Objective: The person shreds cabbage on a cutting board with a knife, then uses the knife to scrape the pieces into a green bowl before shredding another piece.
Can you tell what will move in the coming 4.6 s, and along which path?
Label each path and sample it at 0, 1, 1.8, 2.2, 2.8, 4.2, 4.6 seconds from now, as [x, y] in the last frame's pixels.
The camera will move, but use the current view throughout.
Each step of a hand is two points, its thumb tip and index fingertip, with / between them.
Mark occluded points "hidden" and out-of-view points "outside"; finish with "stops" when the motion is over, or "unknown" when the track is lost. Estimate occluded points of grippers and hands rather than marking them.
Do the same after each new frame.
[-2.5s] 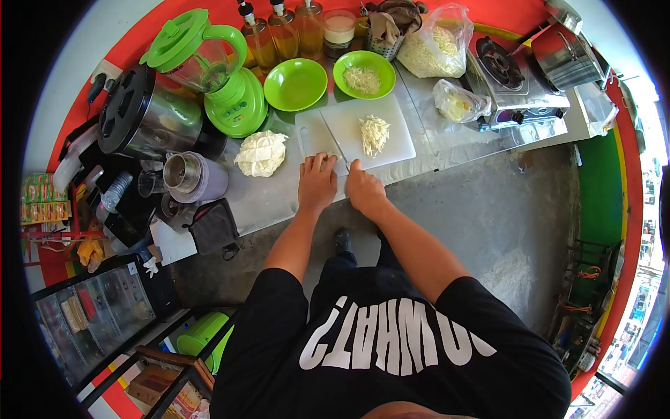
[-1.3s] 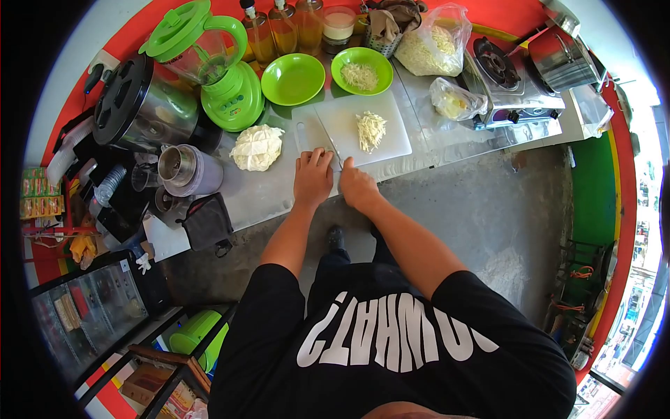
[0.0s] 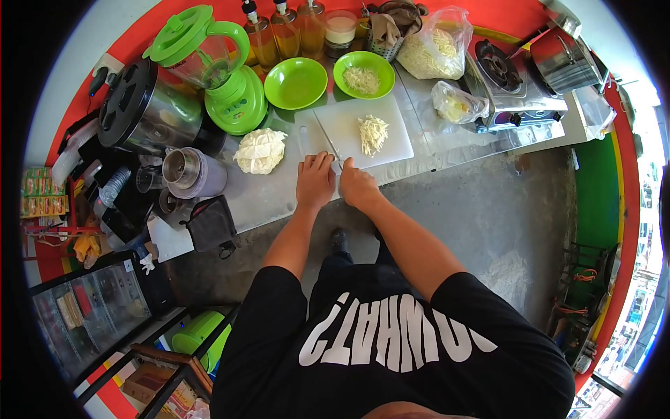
kitchen knife: [331, 146] [329, 146] [356, 143] [367, 141] [359, 160] [362, 159] [357, 162]
small cabbage piece: hidden hidden [334, 151] [334, 153] [314, 150] [330, 161] [336, 153]
left hand: [329, 169]/[332, 159] [331, 169]/[332, 160] [331, 170]/[335, 158] [332, 169]/[330, 153] [325, 169]/[315, 153] [328, 165]/[329, 154] [335, 161]/[332, 151]
right hand: [347, 181]/[352, 169] [345, 185]/[349, 170] [365, 179]/[373, 171] [377, 170]/[386, 164] [390, 178]/[392, 170] [384, 189]/[390, 181] [373, 194]/[379, 186]

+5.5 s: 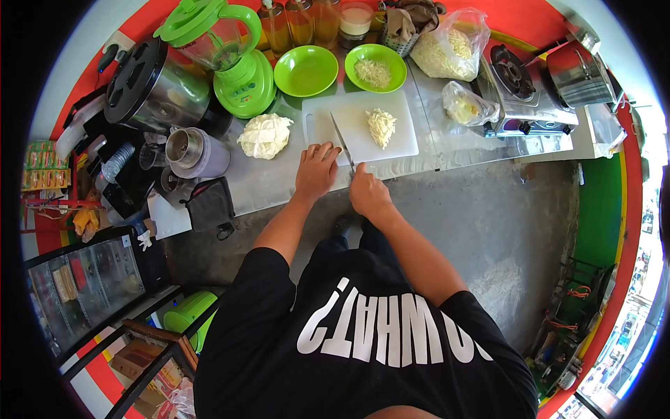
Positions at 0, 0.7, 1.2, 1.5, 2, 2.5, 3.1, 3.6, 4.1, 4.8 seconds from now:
kitchen knife: [344, 146] [340, 142] [341, 147] [339, 142] [337, 144] [337, 146] [334, 142] [332, 136] [331, 136] [353, 139]
right hand: [356, 182]/[363, 174] [353, 178]/[359, 170] [352, 183]/[357, 174] [353, 184]/[358, 168] [355, 185]/[359, 168] [350, 186]/[355, 171] [346, 180]/[352, 166] [345, 173]/[353, 161] [345, 172]/[352, 162] [372, 177]/[374, 160]

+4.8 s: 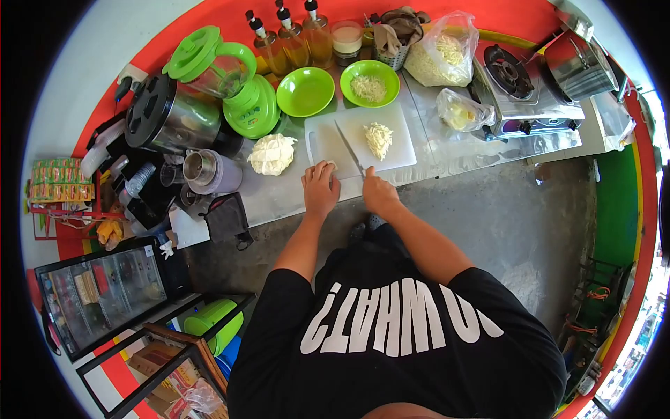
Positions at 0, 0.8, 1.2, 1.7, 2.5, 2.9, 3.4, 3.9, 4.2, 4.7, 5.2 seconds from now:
kitchen knife: [352, 153] [369, 155] [368, 158] [361, 155] stops
small cabbage piece: [332, 166] [353, 162] [356, 163] [356, 161] [357, 164] stops
left hand: [335, 179]/[335, 168] [352, 170]/[357, 160] stops
right hand: [371, 188]/[373, 172] [388, 182]/[394, 171] [385, 188]/[389, 178] [383, 192]/[385, 177] [380, 192]/[382, 174] [378, 190]/[380, 176] [377, 196]/[380, 179] [374, 188]/[377, 178] [374, 188]/[377, 175] [376, 190]/[378, 176] [376, 193]/[378, 178]

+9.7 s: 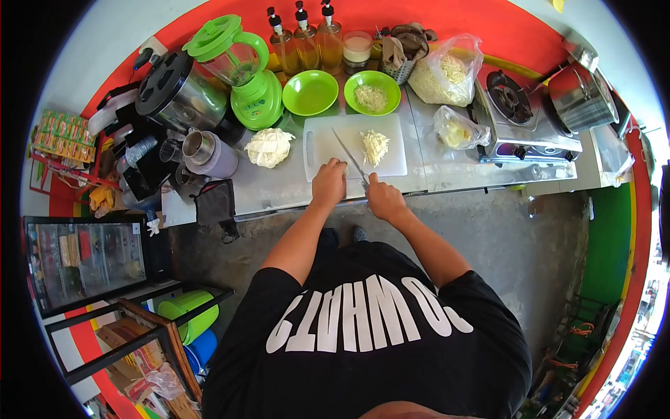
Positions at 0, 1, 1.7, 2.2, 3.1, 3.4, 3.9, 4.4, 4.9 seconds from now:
kitchen knife: [352, 158] [345, 155] [345, 159] [341, 155] [341, 159] [341, 161] [341, 160] [339, 155] [338, 154]
left hand: [340, 175]/[344, 164] [337, 190]/[342, 171] stops
right hand: [371, 192]/[376, 184] [368, 185]/[368, 175] [363, 196]/[365, 182] [364, 198]/[365, 179] [358, 188]/[360, 175] [360, 195]/[362, 179] [360, 192]/[361, 178] stops

